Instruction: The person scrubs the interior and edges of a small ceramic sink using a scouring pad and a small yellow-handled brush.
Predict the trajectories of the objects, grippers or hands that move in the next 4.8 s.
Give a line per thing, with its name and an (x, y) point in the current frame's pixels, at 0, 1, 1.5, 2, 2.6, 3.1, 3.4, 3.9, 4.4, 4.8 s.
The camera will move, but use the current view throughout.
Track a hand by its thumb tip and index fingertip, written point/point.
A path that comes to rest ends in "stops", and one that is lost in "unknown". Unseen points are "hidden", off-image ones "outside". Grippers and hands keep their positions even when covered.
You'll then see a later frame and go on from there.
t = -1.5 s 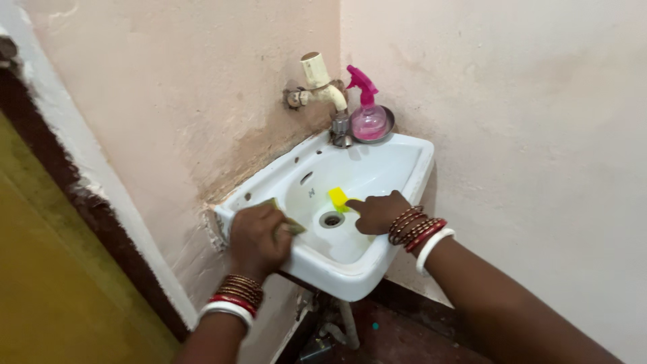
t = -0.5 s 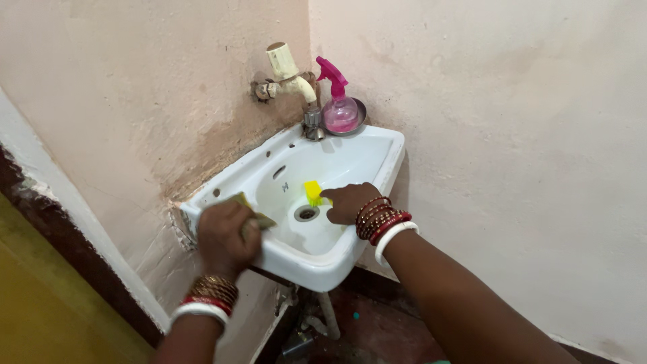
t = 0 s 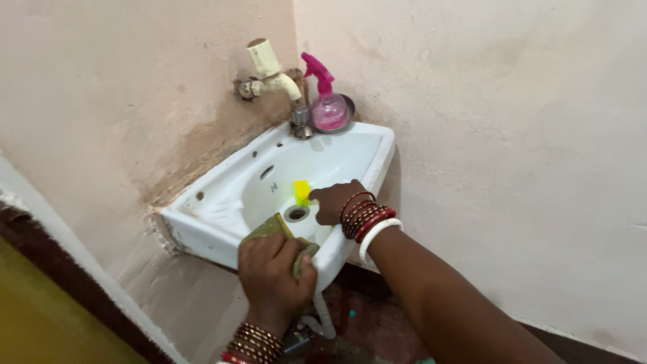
green scouring pad: (278, 241) (282, 244) (229, 216) (221, 217) (303, 239) (207, 216) (226, 220) (173, 211) (163, 219) (214, 221)
left hand: (306, 254)/(299, 250) (292, 269)/(292, 242) (240, 230)/(243, 223) (226, 228)/(227, 226) (335, 254)/(317, 235) (206, 221)/(213, 225) (238, 234)/(239, 239) (206, 221)/(173, 201) (181, 219)/(146, 215) (235, 240)/(222, 212)

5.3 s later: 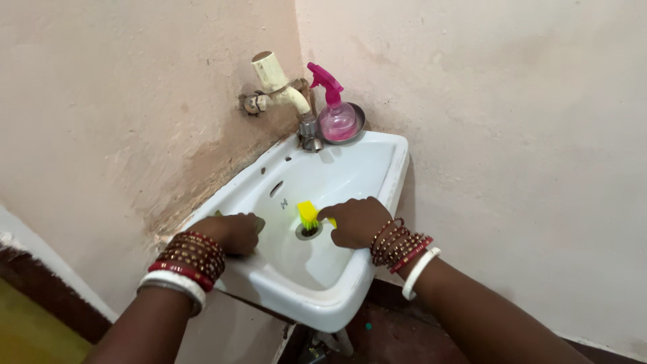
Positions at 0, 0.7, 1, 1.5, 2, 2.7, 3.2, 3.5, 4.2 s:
green scouring pad: (248, 222) (250, 225) (246, 236) (272, 193) (266, 257) (249, 245) (282, 267) (204, 224) (237, 210)
left hand: (248, 237)/(248, 237) (257, 234)/(249, 227) (249, 252)/(249, 240) (275, 210)/(277, 190) (279, 271)/(272, 261) (266, 272)/(272, 256) (294, 290)/(295, 270) (221, 233)/(221, 241) (261, 220)/(250, 212)

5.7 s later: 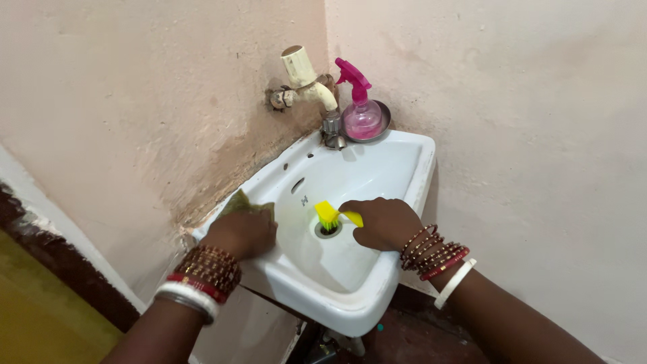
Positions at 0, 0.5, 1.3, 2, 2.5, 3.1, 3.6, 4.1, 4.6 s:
green scouring pad: (248, 207) (269, 189) (319, 271) (268, 243) (260, 236) (247, 236) (244, 220) (254, 224) (321, 268)
left hand: (276, 224)/(267, 222) (305, 219)/(282, 198) (334, 281)/(333, 277) (278, 259)/(288, 251) (258, 243)/(265, 241) (256, 243)/(255, 245) (260, 224)/(247, 246) (274, 227)/(253, 244) (365, 293)/(357, 286)

